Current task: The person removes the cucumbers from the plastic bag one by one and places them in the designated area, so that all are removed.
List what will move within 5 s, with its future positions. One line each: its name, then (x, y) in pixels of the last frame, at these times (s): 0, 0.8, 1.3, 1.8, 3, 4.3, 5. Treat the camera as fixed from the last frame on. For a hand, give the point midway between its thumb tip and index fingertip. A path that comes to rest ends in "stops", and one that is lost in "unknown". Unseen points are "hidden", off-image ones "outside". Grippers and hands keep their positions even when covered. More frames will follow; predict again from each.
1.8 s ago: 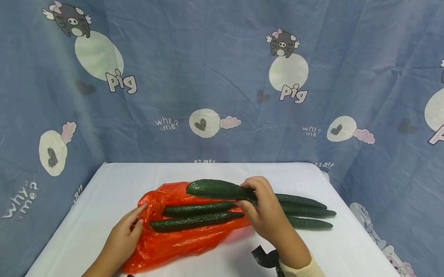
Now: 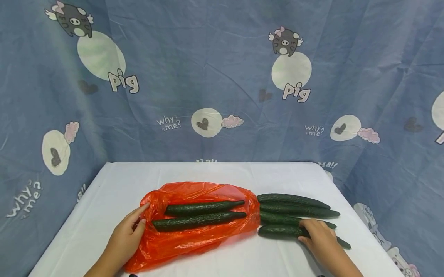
dark green cucumber: (199, 221) (199, 221) (199, 221) (199, 221) (194, 222) (192, 218) (183, 218)
right hand: (290, 232) (287, 232) (255, 217) (213, 214) (190, 223) (192, 217) (185, 216)

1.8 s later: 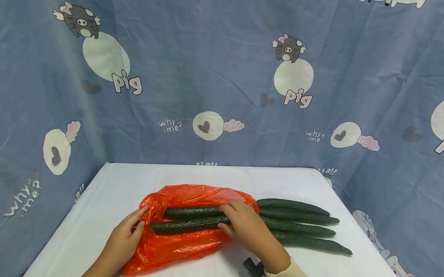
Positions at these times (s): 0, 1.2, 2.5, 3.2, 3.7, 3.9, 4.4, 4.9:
dark green cucumber: (197, 225) (196, 226) (196, 220) (187, 220) (184, 218) (190, 214) (219, 222) (246, 230)
right hand: (212, 217) (188, 226) (191, 220) (184, 219) (185, 216) (192, 214) (217, 221) (241, 228)

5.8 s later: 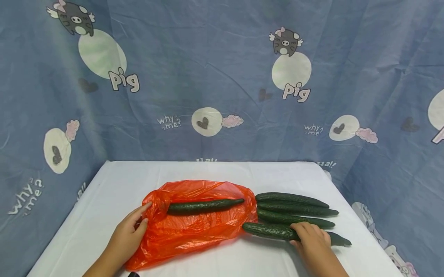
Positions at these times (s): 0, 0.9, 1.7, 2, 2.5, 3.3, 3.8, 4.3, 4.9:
dark green cucumber: (289, 233) (302, 243) (301, 237) stops
right hand: (282, 234) (295, 243) (275, 233) (243, 223) (207, 213) (186, 210) (187, 208) (188, 206) (188, 203)

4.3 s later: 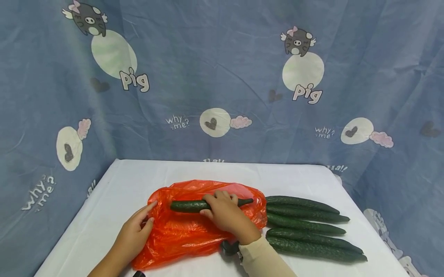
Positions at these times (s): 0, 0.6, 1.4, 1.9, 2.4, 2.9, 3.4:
dark green cucumber: (210, 205) (208, 204) (195, 203) (211, 185) (254, 178) (286, 182) (292, 190)
right hand: (194, 207) (195, 204) (185, 205) (203, 186) (242, 178) (271, 180) (278, 189)

